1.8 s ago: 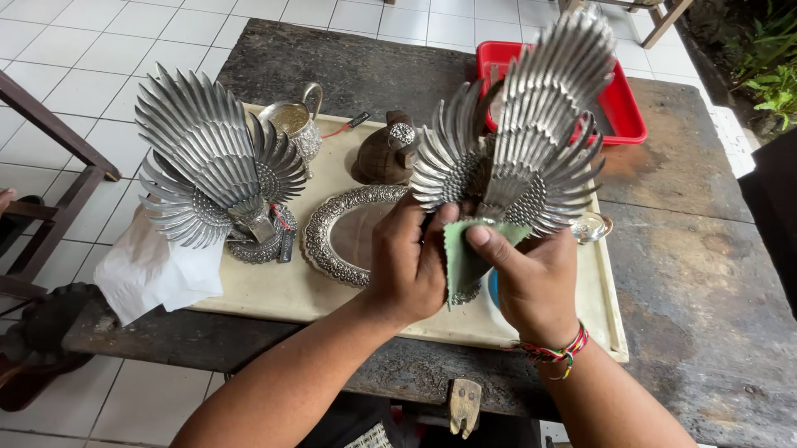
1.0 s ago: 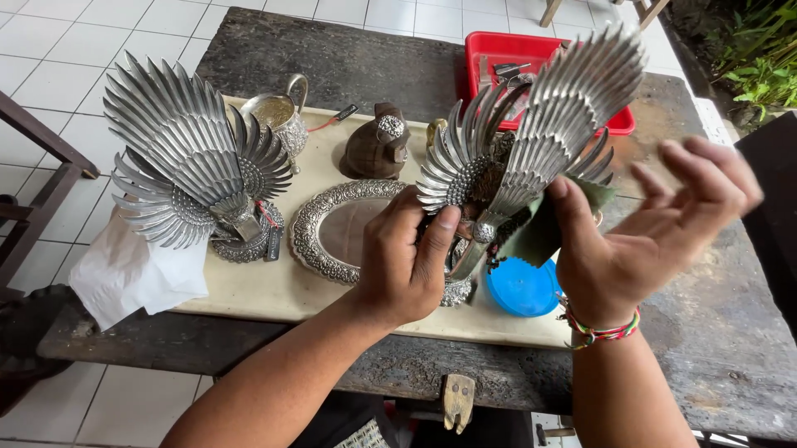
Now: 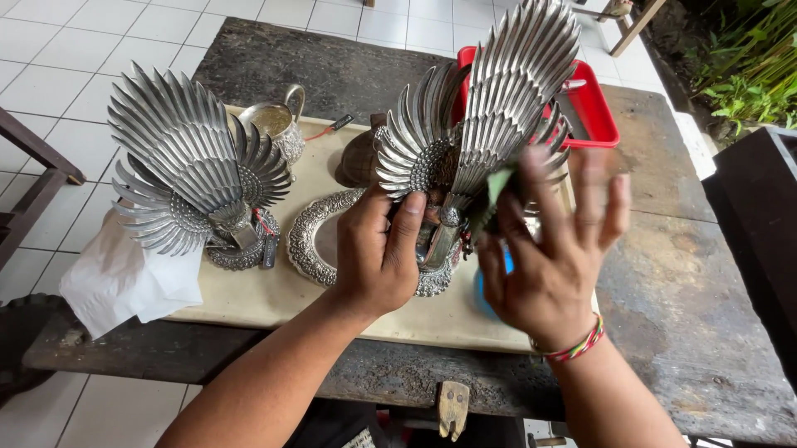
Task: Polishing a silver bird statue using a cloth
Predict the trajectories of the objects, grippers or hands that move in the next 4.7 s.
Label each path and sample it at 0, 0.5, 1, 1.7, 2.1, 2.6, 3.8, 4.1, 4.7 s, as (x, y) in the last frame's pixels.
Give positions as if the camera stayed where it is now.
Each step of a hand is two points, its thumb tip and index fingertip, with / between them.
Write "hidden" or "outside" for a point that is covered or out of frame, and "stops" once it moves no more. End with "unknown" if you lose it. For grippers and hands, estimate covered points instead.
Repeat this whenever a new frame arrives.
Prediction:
silver winged bird statue: (467, 162) (466, 166) (482, 174) (495, 185) (505, 189) (505, 200) (471, 178) (451, 173) (452, 183)
green polishing cloth: (498, 193) (550, 220) (584, 184) (604, 174) (600, 208) (609, 190) (544, 225) (595, 181) hidden
left hand: (413, 201)/(421, 201) (416, 204)/(415, 216) (425, 208)/(426, 211) (437, 220)/(422, 231) (444, 226)/(420, 241) (446, 226)/(427, 240) (423, 202)/(420, 200) (427, 192)/(422, 217) (462, 209)/(446, 207)
right hand: (476, 222)/(487, 201) (564, 213)/(537, 221) (633, 184)/(557, 170) (601, 193)/(579, 172) (550, 210)/(560, 195) (580, 191)/(584, 180) (496, 215)/(501, 213) (620, 184)/(599, 183) (517, 246)/(479, 225)

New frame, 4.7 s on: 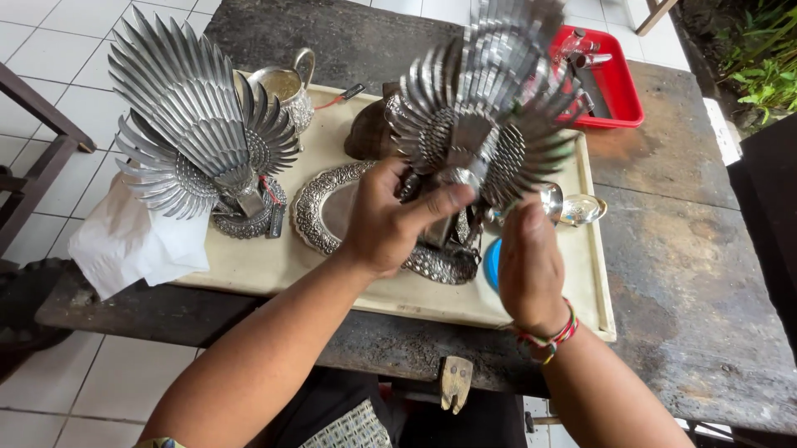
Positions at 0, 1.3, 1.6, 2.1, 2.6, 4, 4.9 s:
silver winged bird statue: (467, 152) (502, 182) (499, 175) (484, 172) (477, 168) (462, 158) (466, 157)
green polishing cloth: hidden hidden (585, 153) (581, 139) (532, 138) (512, 150) (516, 157)
left hand: (477, 179)/(460, 178) (484, 215)/(491, 206) (470, 180)/(484, 182) (450, 184)/(478, 178) (468, 208)/(486, 178) (453, 197)/(470, 188) (459, 204)/(478, 178)
right hand: (531, 223)/(492, 201) (560, 187)/(560, 187) (555, 160)/(565, 169) (575, 189)/(556, 148) (518, 195)/(528, 181) (512, 228)/(512, 148) (515, 227)/(519, 136)

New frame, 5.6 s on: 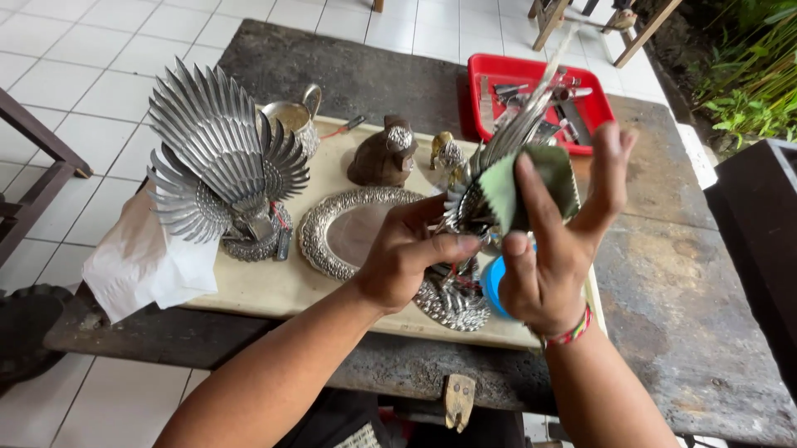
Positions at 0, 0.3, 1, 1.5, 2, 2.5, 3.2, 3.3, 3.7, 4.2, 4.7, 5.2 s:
silver winged bird statue: (473, 199) (474, 195) (501, 209) (498, 209) (501, 207) (507, 208) (478, 196) (469, 188) (462, 183) (457, 175) (449, 181) (461, 188)
green polishing cloth: (523, 187) (526, 201) (551, 206) (553, 193) (552, 185) (568, 197) (625, 167) (620, 170) (658, 167) (570, 137) (490, 185) (531, 126)
left hand: (471, 242)/(481, 234) (462, 237)/(472, 227) (483, 268)/(498, 204) (481, 265)/(498, 203) (474, 262)/(492, 218) (480, 272)/(499, 211) (457, 239)/(476, 208) (449, 231)/(467, 225) (437, 216)/(484, 205) (445, 231)/(454, 208) (438, 239)/(427, 238) (437, 249)/(423, 239)
right hand: (516, 239)/(519, 160) (529, 212)/(535, 187) (564, 195)/(575, 173) (567, 202)/(574, 190) (538, 210)/(558, 179) (554, 215)/(568, 188) (645, 189)/(629, 186) (622, 191)/(636, 168) (655, 191)/(663, 185) (576, 156)/(583, 143) (483, 252)/(490, 173) (522, 207)/(544, 127)

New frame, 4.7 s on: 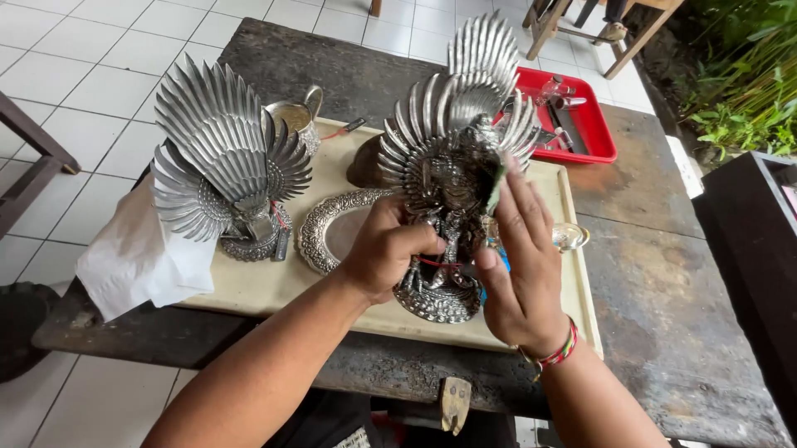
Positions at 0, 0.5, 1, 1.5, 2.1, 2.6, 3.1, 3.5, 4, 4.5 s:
silver winged bird statue: (453, 184) (465, 192) (453, 180) (463, 186) (448, 177) (465, 187) (457, 181) (462, 185) (433, 168) (445, 178)
green polishing cloth: (496, 189) (536, 133) (521, 145) (536, 132) (511, 146) (543, 130) (525, 145) (540, 128) (496, 152) (511, 137)
left hand: (441, 242)/(430, 240) (439, 251)/(426, 241) (426, 241)/(455, 213) (434, 248)/(428, 241) (427, 239)/(453, 212) (435, 251)/(434, 239) (432, 245)/(448, 219) (436, 249)/(432, 239) (414, 220)/(437, 196) (422, 230)/(434, 209)
right hand: (487, 255)/(495, 178) (525, 211)/(550, 134) (501, 253)/(516, 158) (520, 234)/(551, 139) (498, 249)/(515, 157) (523, 227)/(553, 136) (514, 236)/(527, 152) (514, 220)/(547, 130) (484, 257)/(483, 177) (512, 218)/(516, 139)

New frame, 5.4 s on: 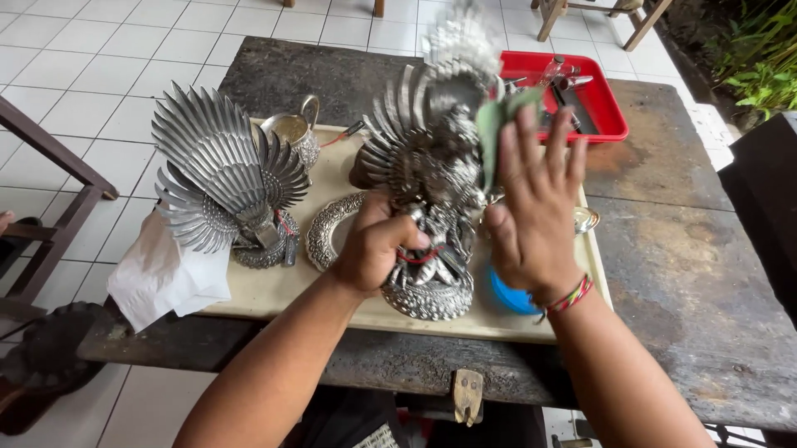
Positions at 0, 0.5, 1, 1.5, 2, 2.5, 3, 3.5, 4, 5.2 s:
silver winged bird statue: (438, 177) (435, 177) (445, 181) (420, 165) (410, 159) (413, 165) (437, 178) (440, 179) (419, 165) (452, 188)
green polishing cloth: (498, 127) (494, 140) (514, 118) (473, 143) (463, 160) (467, 145) (497, 128) (501, 129) (472, 145) (528, 177)
left hand: (422, 236)/(428, 214) (417, 232)/(433, 211) (425, 241)/(429, 224) (399, 218)/(420, 186) (393, 211)/(385, 208) (403, 218)/(425, 184) (422, 238)/(432, 222) (422, 236)/(442, 207) (403, 221)/(411, 211) (426, 249)/(422, 233)
right hand: (495, 210)/(510, 131) (481, 239)/(486, 159) (507, 205)/(524, 120) (468, 239)/(466, 161) (468, 252)/(457, 168) (465, 237)/(464, 156) (491, 217)/(507, 132) (492, 226)/(505, 137) (475, 234)/(468, 158) (530, 181)/(541, 162)

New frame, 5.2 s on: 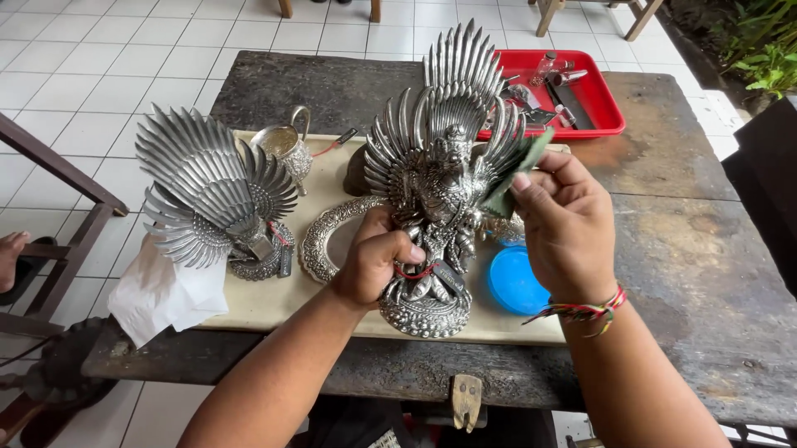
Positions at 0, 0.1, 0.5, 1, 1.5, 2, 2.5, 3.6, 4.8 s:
silver winged bird statue: (441, 192) (444, 194) (449, 189) (442, 187) (451, 191) (447, 194) (449, 196) (458, 201) (457, 204)
green polishing cloth: (517, 177) (531, 177) (536, 178) (551, 162) (557, 173) (482, 163) (552, 155) (523, 172) (569, 176)
left hand: (417, 253)/(413, 237) (429, 248)/(434, 221) (442, 249)/(450, 228) (429, 204)/(416, 163) (432, 215)/(422, 177) (427, 219)/(385, 130) (440, 229)/(399, 135) (444, 232)/(404, 135) (446, 240)/(370, 134)
right hand: (519, 181)/(529, 161) (532, 178)/(534, 160) (513, 199)/(516, 180) (544, 192)/(536, 178) (578, 171)/(548, 155) (535, 204)/(499, 212) (549, 192)/(537, 166) (528, 213)/(518, 209) (553, 202)/(557, 171)

